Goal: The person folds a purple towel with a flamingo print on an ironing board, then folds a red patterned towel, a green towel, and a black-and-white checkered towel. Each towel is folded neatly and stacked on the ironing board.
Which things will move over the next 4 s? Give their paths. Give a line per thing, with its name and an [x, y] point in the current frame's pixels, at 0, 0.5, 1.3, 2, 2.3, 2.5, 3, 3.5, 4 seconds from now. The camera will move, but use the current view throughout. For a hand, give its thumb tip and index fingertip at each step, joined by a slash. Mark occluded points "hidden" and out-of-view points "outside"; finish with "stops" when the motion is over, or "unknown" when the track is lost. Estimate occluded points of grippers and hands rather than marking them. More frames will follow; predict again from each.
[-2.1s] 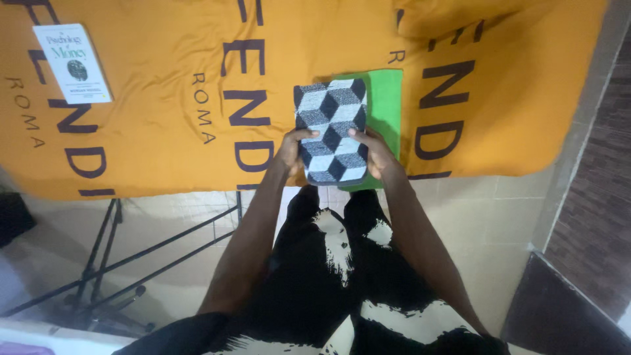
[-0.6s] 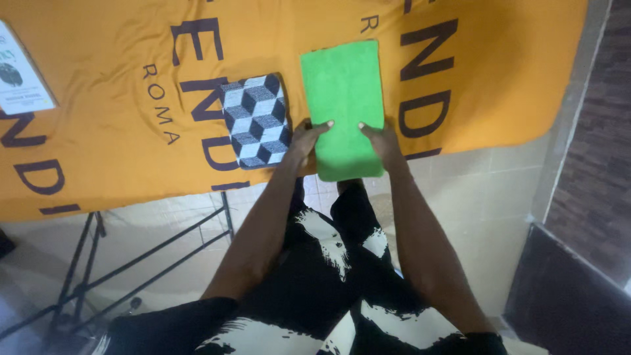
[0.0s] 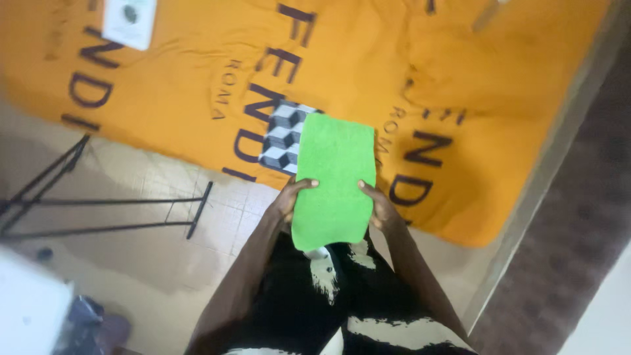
green towel: [335, 180] outside outside outside outside outside outside outside outside
left hand: [315, 182]/[319, 170] [162, 277]/[168, 234] outside outside outside outside outside outside outside
right hand: [361, 183]/[348, 179] [206, 227]/[205, 200] outside outside outside outside outside outside outside

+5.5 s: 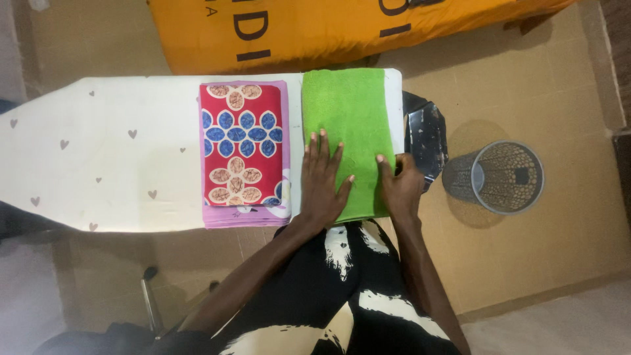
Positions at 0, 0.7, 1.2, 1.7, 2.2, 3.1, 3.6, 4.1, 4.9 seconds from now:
black-and-white checkered towel: [424, 2] [424, 2] [424, 2] [424, 2] [424, 2] [424, 2] [424, 2] [424, 2] outside
green towel: [346, 144] [333, 138] stops
left hand: [352, 176]/[338, 142] [359, 187]/[349, 147] [363, 187]/[345, 145] [423, 176]/[420, 138] [509, 149]/[506, 119] [524, 49]/[511, 32] outside [424, 3]/[415, 3] [408, 4]/[400, 9]
right hand: [378, 159]/[387, 166] [385, 161]/[386, 134] [361, 154]/[376, 125] [447, 151]/[466, 130] [549, 155]/[560, 139] [571, 45]/[574, 30] outside [438, 18]/[442, 11] [421, 1]/[418, 0]

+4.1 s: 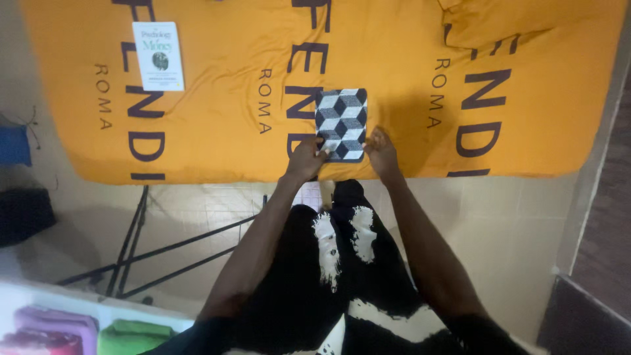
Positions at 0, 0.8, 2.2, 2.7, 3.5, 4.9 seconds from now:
black-and-white checkered towel: [341, 124] [359, 79] outside outside outside outside
left hand: [329, 151]/[322, 139] [338, 92]/[330, 93] outside outside outside [171, 338]/[164, 304]
right hand: [363, 143]/[374, 127] [359, 84]/[358, 77] outside outside outside [213, 308]/[221, 272]

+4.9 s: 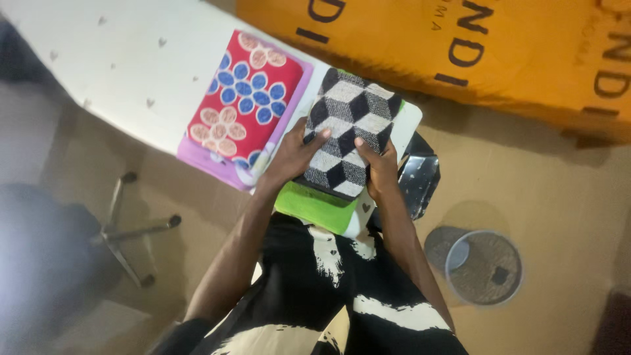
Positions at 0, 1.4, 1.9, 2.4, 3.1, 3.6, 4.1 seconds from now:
black-and-white checkered towel: [348, 133] [334, 135] [335, 144] [320, 158] stops
left hand: [330, 129]/[319, 114] [330, 147]/[341, 118] [328, 149]/[341, 120] [285, 171]/[282, 140] [233, 177]/[234, 145] [239, 184]/[234, 149] [246, 196]/[240, 161]
right hand: [358, 141]/[369, 124] [338, 148]/[361, 121] [336, 150]/[360, 125] [339, 181]/[366, 155] [331, 218]/[354, 197] [354, 223]/[381, 201] [370, 240]/[394, 221]

